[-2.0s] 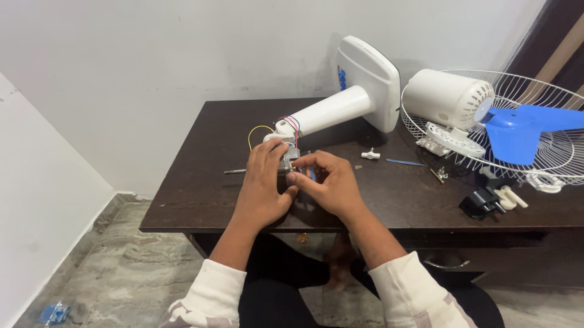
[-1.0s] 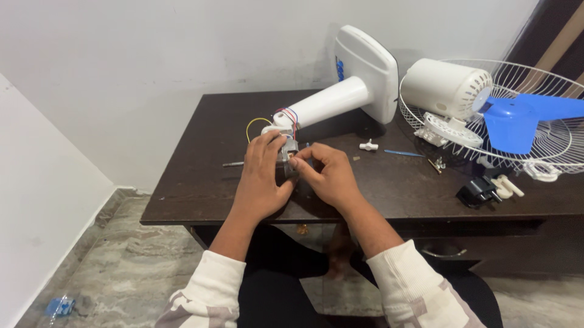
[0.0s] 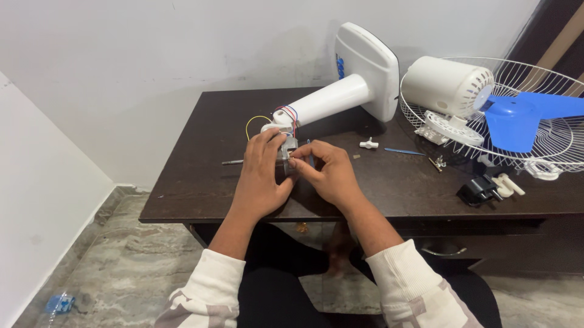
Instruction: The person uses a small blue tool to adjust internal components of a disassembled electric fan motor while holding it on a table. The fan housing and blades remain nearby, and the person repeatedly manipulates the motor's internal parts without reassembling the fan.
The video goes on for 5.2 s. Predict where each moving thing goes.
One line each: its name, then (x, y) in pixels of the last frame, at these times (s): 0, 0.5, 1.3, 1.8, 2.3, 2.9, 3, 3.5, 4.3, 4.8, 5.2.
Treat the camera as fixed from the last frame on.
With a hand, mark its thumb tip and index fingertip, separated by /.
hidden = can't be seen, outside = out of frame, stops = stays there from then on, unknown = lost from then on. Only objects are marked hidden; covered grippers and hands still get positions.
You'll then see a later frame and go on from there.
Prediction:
long thin metal bolt: (289, 159) (290, 157) (324, 138) (322, 150) (324, 153) hidden hidden hidden (433, 158) (434, 163) (434, 163)
right hand: (293, 162)/(295, 158) (296, 162)/(297, 158) (334, 137)/(336, 145) (334, 140)/(339, 146) (334, 139)/(339, 146) (335, 140)/(339, 143) (334, 141)/(337, 143) (333, 135)/(338, 137) (446, 156)/(445, 149) (458, 169)/(454, 167) (461, 162)/(461, 153)

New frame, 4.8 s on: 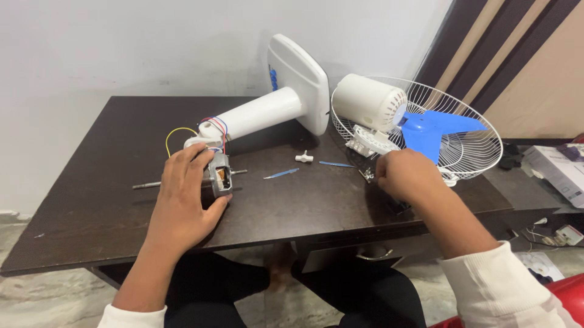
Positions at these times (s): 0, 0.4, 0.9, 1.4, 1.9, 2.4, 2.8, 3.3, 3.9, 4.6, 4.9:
fan motor with attached white stand: (212, 175) (212, 172) (210, 175) (211, 177) (208, 173) (212, 174) (220, 176) (207, 165) (198, 179) (184, 185) (182, 188)
small blue blade tool: (283, 173) (283, 173) (283, 173) (273, 203) (269, 241) (284, 218) (271, 215) (270, 215) (275, 198) (267, 198) (263, 203)
left hand: (226, 199)/(211, 153) (227, 199)/(209, 152) (225, 201)/(206, 155) (227, 202)/(208, 155) (223, 196)/(201, 150) (192, 164)/(197, 144) (219, 137)/(212, 148) (228, 165)/(176, 138) (204, 174)/(181, 151) (182, 186)/(179, 158) (180, 187)/(177, 158)
right hand: (385, 182)/(382, 180) (388, 176)/(387, 167) (326, 154)/(316, 153) (282, 223)/(276, 202) (278, 246)/(269, 231) (269, 222)/(273, 221) (269, 215)/(274, 218) (271, 214)/(271, 216) (283, 207)/(276, 200) (278, 208)/(268, 194) (268, 210)/(262, 196)

